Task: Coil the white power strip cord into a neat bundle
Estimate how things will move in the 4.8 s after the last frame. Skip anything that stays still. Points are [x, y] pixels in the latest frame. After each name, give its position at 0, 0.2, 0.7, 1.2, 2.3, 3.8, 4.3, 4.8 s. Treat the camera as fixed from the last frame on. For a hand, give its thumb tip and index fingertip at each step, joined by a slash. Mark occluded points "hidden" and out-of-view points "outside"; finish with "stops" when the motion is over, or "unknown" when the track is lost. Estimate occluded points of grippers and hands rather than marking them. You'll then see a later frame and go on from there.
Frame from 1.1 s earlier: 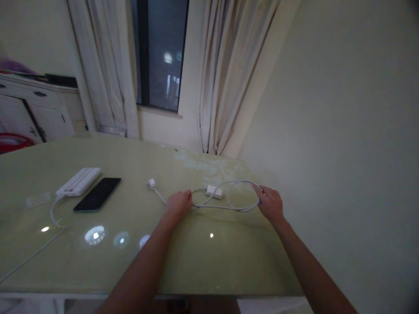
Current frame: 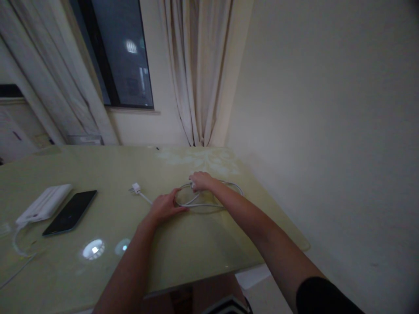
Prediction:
white power strip with cord: [196, 184] [195, 181] [214, 162] [185, 187] [154, 180] [155, 178] [154, 178] [158, 176]
left hand: [187, 207]/[181, 190] [185, 201]/[174, 182] [171, 189]/[163, 179] unknown
right hand: [193, 188]/[191, 181] [194, 183]/[189, 176] [213, 168]/[226, 154] [195, 194]/[196, 178] [228, 176]/[229, 175] [211, 176]/[210, 177] [210, 176]/[206, 182] [225, 169]/[222, 176]

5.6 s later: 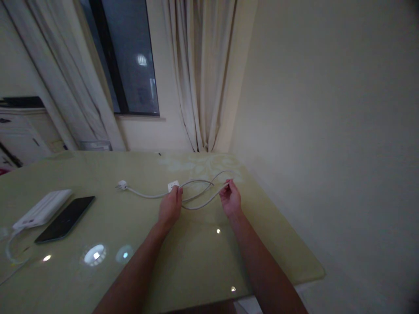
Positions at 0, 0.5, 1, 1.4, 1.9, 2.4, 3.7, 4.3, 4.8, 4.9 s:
white power strip with cord: [174, 186] [179, 185] [188, 209] [191, 209] [194, 212] [185, 223] [183, 209] [164, 198] [163, 205] [167, 207]
left hand: [181, 189]/[181, 195] [180, 189]/[181, 195] [176, 186]/[178, 190] [181, 189]/[178, 202] [171, 186]/[172, 195] [178, 191]/[176, 195] [176, 184]/[179, 196] [157, 188]/[154, 187] [156, 192]/[155, 191] [160, 193]/[159, 195]
right hand: [228, 177]/[226, 182] [183, 210]/[183, 211] [226, 179]/[210, 187] [228, 178]/[227, 185] [223, 179]/[218, 180] [214, 184]/[210, 183] [215, 182]/[208, 185] [189, 220]/[190, 217] [225, 190]/[220, 189] [219, 193]/[214, 191]

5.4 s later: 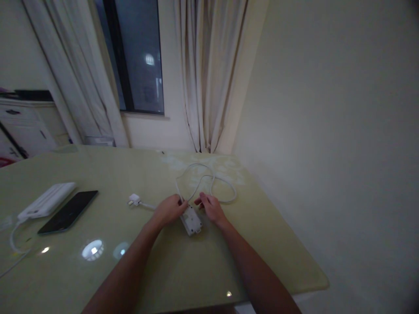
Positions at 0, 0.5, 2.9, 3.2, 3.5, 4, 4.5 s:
white power strip with cord: [191, 221] [217, 217] [370, 98] [337, 67] [335, 137] [256, 162] [191, 243]
left hand: [187, 202]/[183, 208] [190, 204]/[191, 205] [95, 175]/[104, 166] unknown
right hand: [199, 193]/[195, 204] [216, 188]/[214, 194] [354, 60]/[362, 58] outside [274, 136]/[269, 138] [253, 194]/[251, 207] [220, 228]/[218, 225]

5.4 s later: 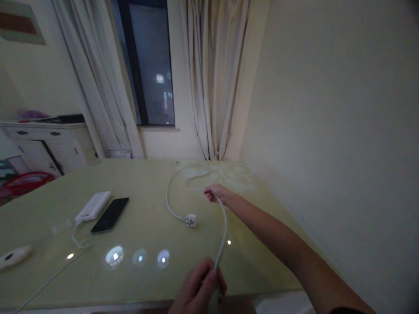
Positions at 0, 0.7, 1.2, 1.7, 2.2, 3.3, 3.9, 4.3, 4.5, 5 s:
white power strip with cord: [213, 297] [206, 212] [210, 218] [233, 182] [249, 179] [202, 188] [202, 191] [227, 225] [225, 222] [213, 196]
right hand: [206, 181]/[206, 184] [211, 196]/[204, 194] [208, 217]/[204, 199] [235, 188]/[224, 192] [249, 184]/[241, 186] [215, 196]/[207, 197] [221, 192]/[211, 199] [220, 192]/[214, 201] [219, 193]/[213, 195] [219, 194]/[216, 196]

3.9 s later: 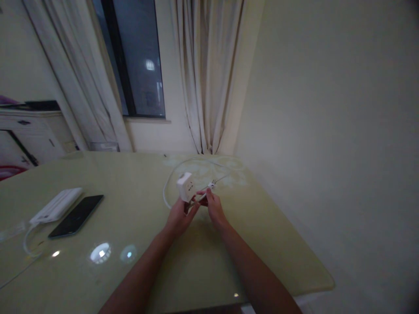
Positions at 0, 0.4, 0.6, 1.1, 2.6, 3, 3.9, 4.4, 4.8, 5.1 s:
white power strip with cord: [187, 187] [214, 223] [212, 220] [199, 192] [162, 181] [182, 190] [174, 193] [187, 189] [219, 180] [208, 181]
left hand: [196, 203]/[195, 199] [195, 205]/[198, 205] [193, 202]/[196, 201] [195, 199]/[194, 202] [173, 186]/[174, 195] [179, 189]/[187, 196] [173, 187]/[178, 189] [142, 182]/[145, 183] [129, 189]/[131, 189] [160, 188]/[149, 177]
right hand: [208, 188]/[198, 195] [207, 188]/[201, 197] [206, 188]/[200, 191] [205, 190]/[203, 192] [192, 209]/[190, 201] [193, 207]/[190, 196] [201, 194]/[197, 191] [211, 186]/[206, 187] [220, 182]/[215, 182] [215, 189]/[208, 187]

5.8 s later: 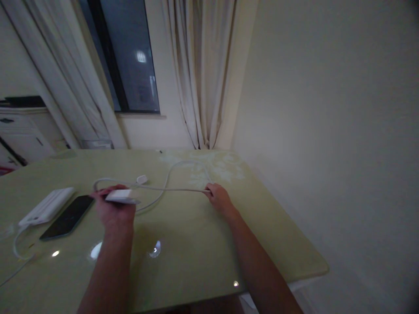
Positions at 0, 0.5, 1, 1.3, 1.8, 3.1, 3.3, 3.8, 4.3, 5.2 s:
white power strip with cord: [122, 197] [171, 205] [180, 213] [182, 205] [188, 210] [176, 237] [176, 241] [158, 208] [155, 199] [145, 188]
left hand: [97, 184]/[109, 197] [156, 179]/[164, 185] [182, 189]/[185, 188] [186, 197]/[189, 197] [179, 188]/[183, 193] [195, 201]/[194, 205] [194, 210]/[199, 211] [188, 203]/[194, 202] [183, 194]/[181, 196] [155, 179]/[160, 187]
right hand: [202, 191]/[204, 195] [199, 188]/[203, 192] [184, 200]/[192, 198] [185, 200]/[188, 198] [194, 198]/[197, 189] [185, 214]/[186, 193] [180, 215]/[184, 205] [190, 194]/[188, 192] [188, 195]/[184, 189] [187, 197]/[186, 179]

